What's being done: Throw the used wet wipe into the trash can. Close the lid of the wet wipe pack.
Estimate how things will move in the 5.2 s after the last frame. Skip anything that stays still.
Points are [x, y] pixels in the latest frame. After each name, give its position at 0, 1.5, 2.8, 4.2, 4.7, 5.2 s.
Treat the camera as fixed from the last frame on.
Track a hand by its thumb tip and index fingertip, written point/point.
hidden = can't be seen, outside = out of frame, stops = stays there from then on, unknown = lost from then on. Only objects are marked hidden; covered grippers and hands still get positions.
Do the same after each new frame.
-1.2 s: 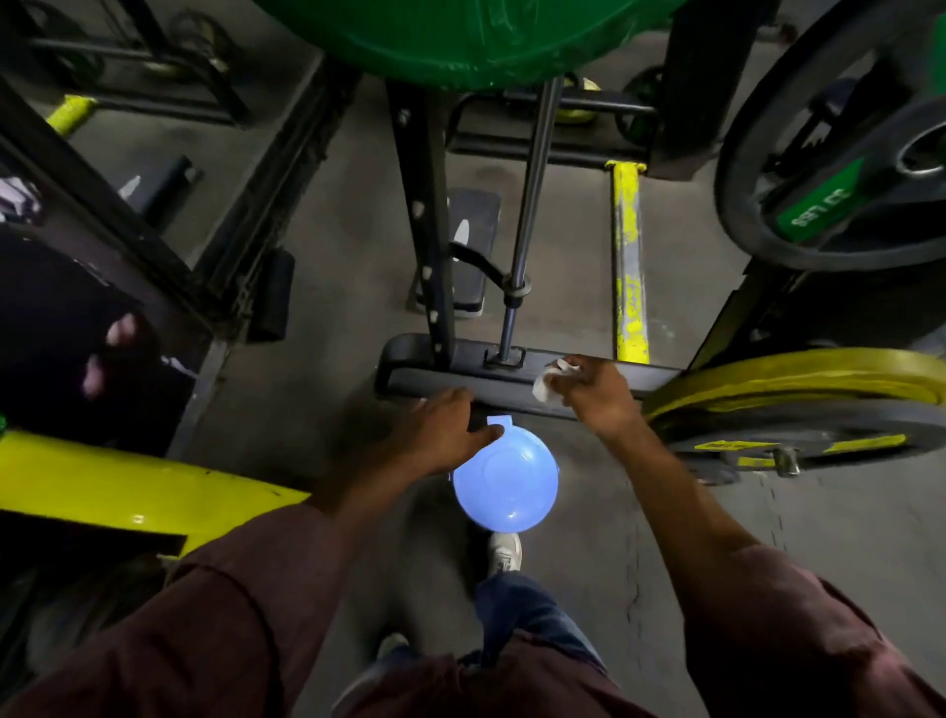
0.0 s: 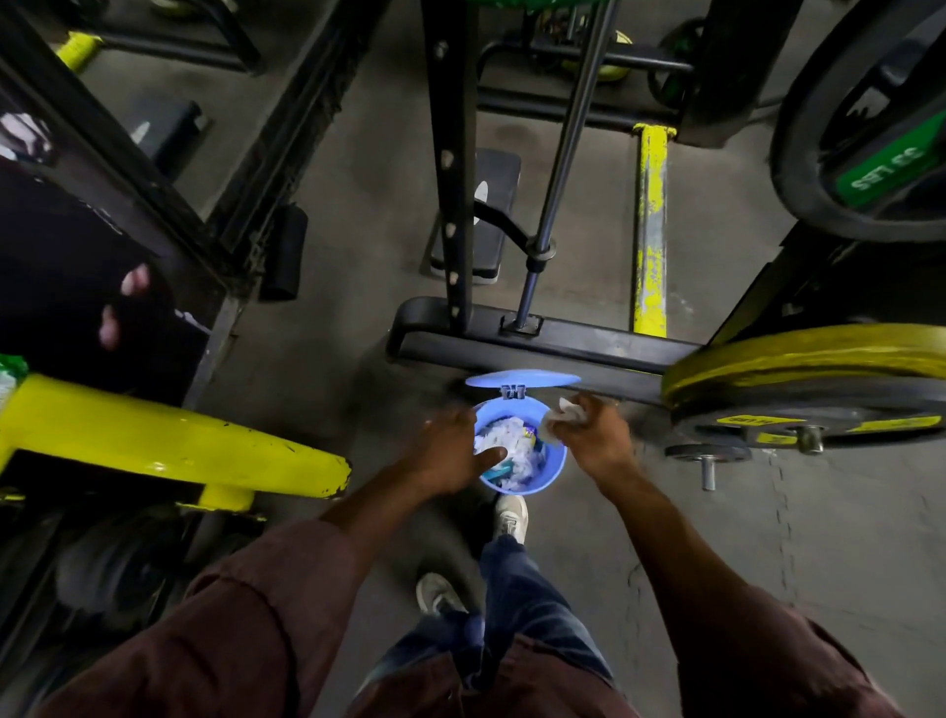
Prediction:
white and green wet wipe pack: [7, 379] [7, 379] [7, 379] [7, 379] outside [38, 418]
left hand: [500, 451]/[472, 426] [496, 473]/[472, 441] [406, 469]/[352, 435] outside outside outside
right hand: [550, 426]/[560, 423] [558, 435]/[563, 427] [488, 436]/[495, 411] outside outside outside

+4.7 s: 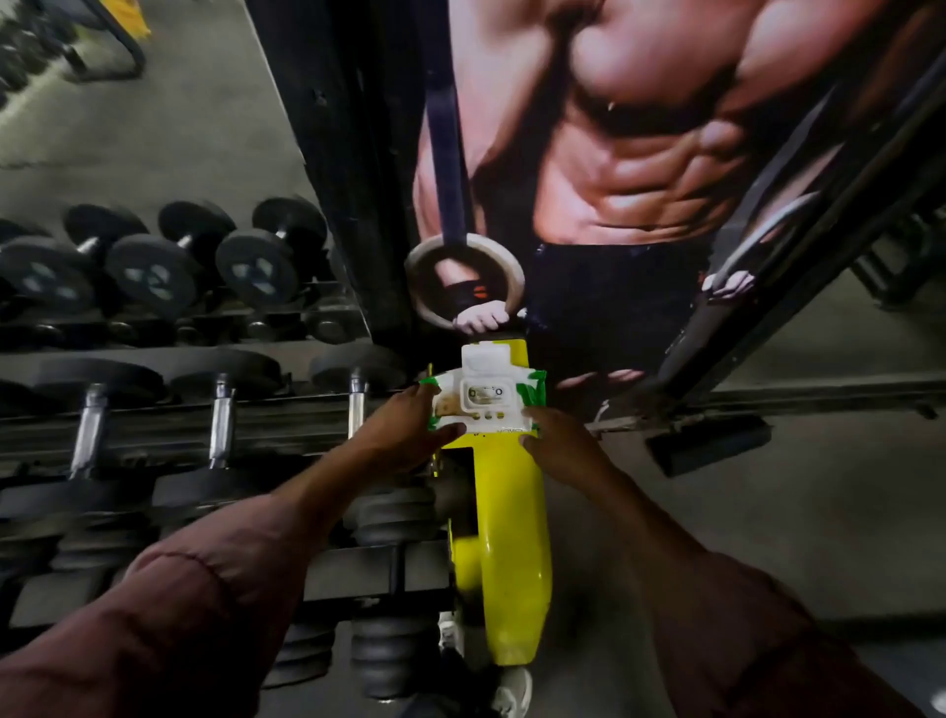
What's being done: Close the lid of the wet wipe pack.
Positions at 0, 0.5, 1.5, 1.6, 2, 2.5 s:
left hand: [461, 426]/[437, 393] [484, 377]/[458, 346] [484, 424]/[487, 385] [484, 426]/[491, 385] [480, 440]/[492, 398] [468, 438]/[490, 399]
right hand: [519, 439]/[524, 412] [519, 428]/[519, 404] [512, 401]/[514, 383] [516, 401]/[512, 381] [507, 397]/[512, 372] [505, 399]/[509, 371]

